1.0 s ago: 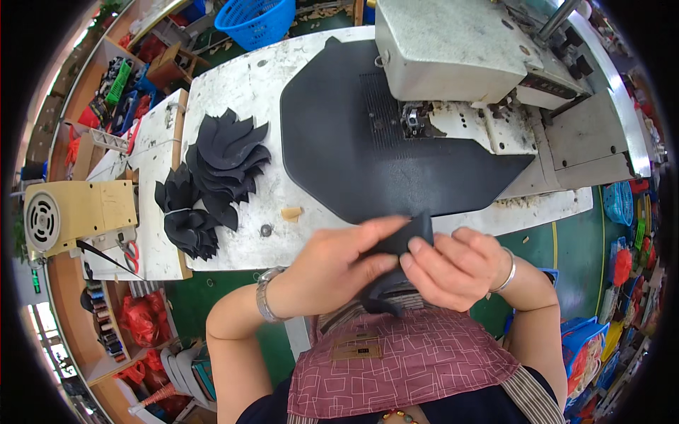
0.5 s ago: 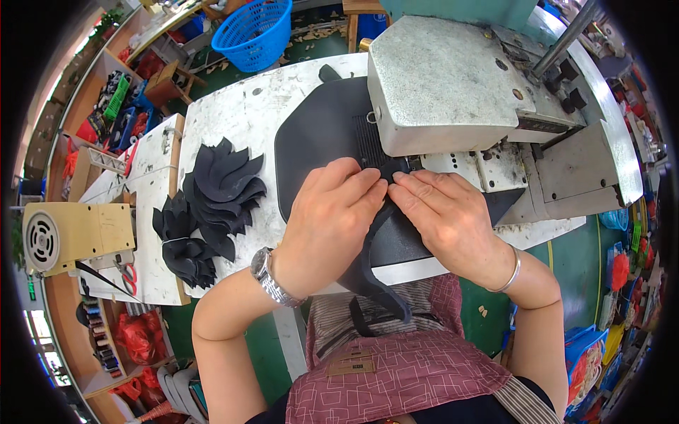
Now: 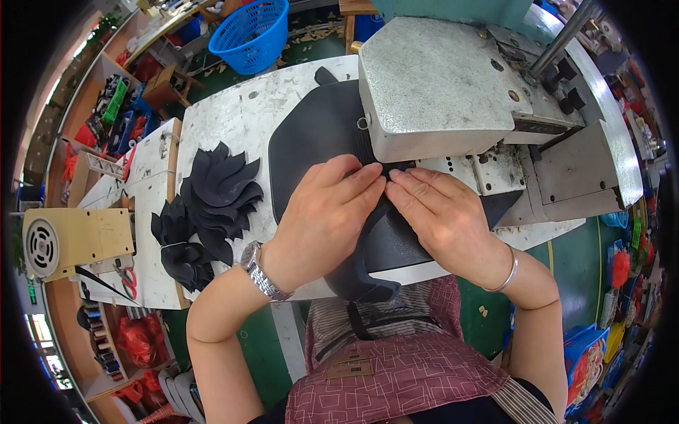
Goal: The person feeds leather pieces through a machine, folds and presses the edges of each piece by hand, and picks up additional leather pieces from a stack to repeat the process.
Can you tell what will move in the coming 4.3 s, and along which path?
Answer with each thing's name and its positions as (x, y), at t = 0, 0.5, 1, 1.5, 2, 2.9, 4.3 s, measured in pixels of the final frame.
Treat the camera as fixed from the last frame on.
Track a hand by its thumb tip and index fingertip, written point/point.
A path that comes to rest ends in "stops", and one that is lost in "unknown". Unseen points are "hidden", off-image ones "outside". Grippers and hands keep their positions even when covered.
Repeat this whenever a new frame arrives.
curved black leather piece: (355, 262) (356, 262) (385, 245) (411, 213) (412, 195) (398, 187) (384, 174)
left hand: (362, 208)/(380, 183) (365, 209)/(384, 180) (373, 208)/(383, 171) (376, 208)/(379, 166) (375, 189)/(371, 148) (372, 170)/(369, 133) (368, 187)/(375, 171)
right hand: (411, 213)/(399, 184) (412, 216)/(400, 187) (412, 236)/(408, 206) (472, 232)/(461, 204) (478, 207)/(469, 187) (450, 225)/(443, 208) (417, 226)/(407, 208)

